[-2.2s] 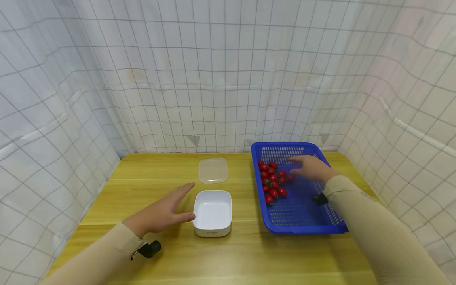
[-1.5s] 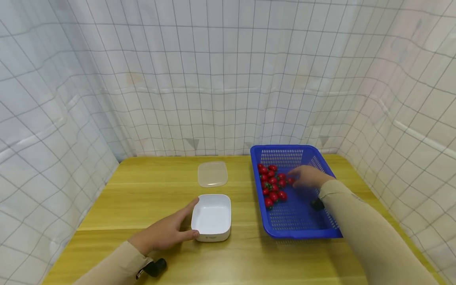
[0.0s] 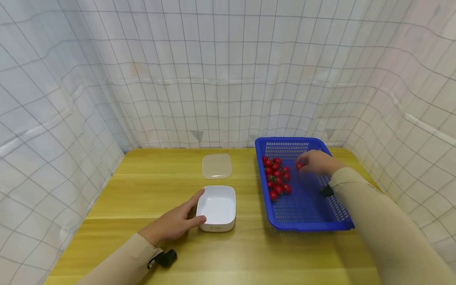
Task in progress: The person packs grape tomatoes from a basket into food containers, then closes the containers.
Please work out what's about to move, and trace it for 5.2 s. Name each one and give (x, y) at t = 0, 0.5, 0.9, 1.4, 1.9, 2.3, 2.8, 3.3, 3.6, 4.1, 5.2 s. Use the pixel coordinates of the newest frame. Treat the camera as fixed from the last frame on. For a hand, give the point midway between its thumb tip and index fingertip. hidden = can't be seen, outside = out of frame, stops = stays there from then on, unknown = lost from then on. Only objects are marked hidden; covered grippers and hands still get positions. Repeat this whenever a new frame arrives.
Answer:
red grape tomato: (299, 166) (281, 158) (254, 164) (230, 177) (223, 182) (222, 184) (220, 185) (221, 212) stops
right hand: (290, 169) (272, 160) (245, 166) (220, 182) (213, 186) (212, 188) (211, 188) (213, 183) (243, 158) (283, 170) (281, 180)

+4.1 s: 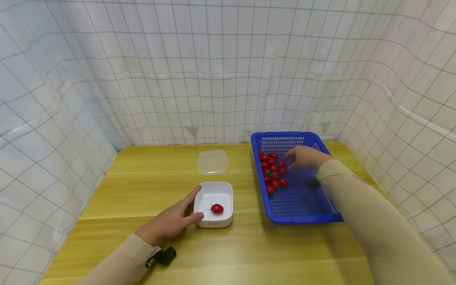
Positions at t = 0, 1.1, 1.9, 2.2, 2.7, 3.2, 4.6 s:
red grape tomato: (283, 170) (284, 172) (284, 153) (265, 153) (233, 163) (218, 173) (208, 200)
right hand: (279, 165) (278, 175) (275, 156) (256, 157) (225, 168) (210, 178) (205, 176)

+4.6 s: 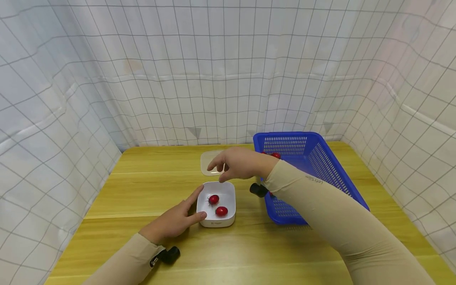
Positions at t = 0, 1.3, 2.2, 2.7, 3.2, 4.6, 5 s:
red grape tomato: (285, 165) (285, 165) (286, 166) (287, 164) (288, 155) (250, 163) (245, 166)
right hand: (207, 176) (281, 165) (279, 169) (280, 168) (279, 158) (240, 167) (236, 170)

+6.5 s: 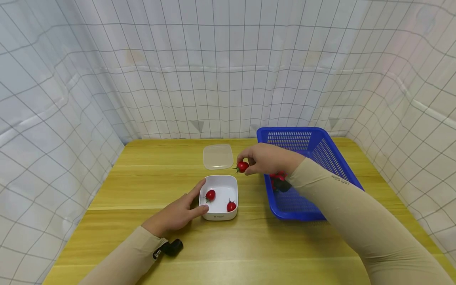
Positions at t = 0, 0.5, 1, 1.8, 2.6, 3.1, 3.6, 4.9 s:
red grape tomato: (242, 166) (242, 167) (241, 168) (241, 169) (240, 170) (240, 172) (239, 172) (235, 174)
right hand: (234, 171) (234, 172) (233, 172) (232, 173) (231, 175) (231, 176) (230, 176) (226, 178)

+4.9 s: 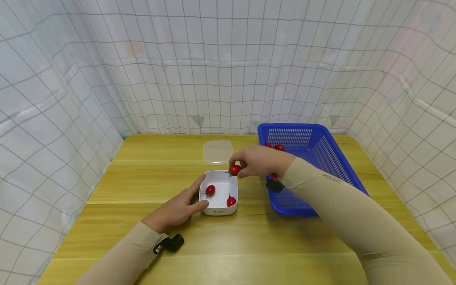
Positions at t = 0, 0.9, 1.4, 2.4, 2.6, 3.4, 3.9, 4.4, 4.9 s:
red grape tomato: (235, 170) (223, 174) (218, 191) stops
red grape tomato: hidden hidden hidden (289, 175) (289, 175) (291, 173) (292, 172) (282, 157) (259, 161)
right hand: (227, 174) (215, 178) (214, 174) (277, 161) (282, 174) (285, 178) (287, 177) (276, 161) (252, 164)

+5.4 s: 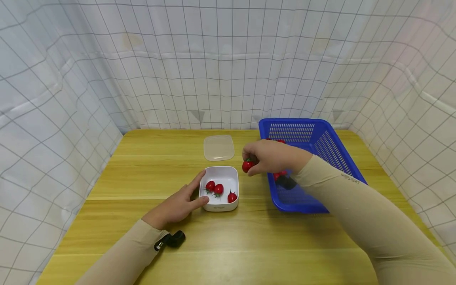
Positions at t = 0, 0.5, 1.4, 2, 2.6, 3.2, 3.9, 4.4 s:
red grape tomato: (247, 166) (242, 169) (239, 172) (237, 172) (230, 173) (222, 174) stops
right hand: (239, 169) (235, 173) (232, 176) (230, 175) (222, 176) (215, 178) stops

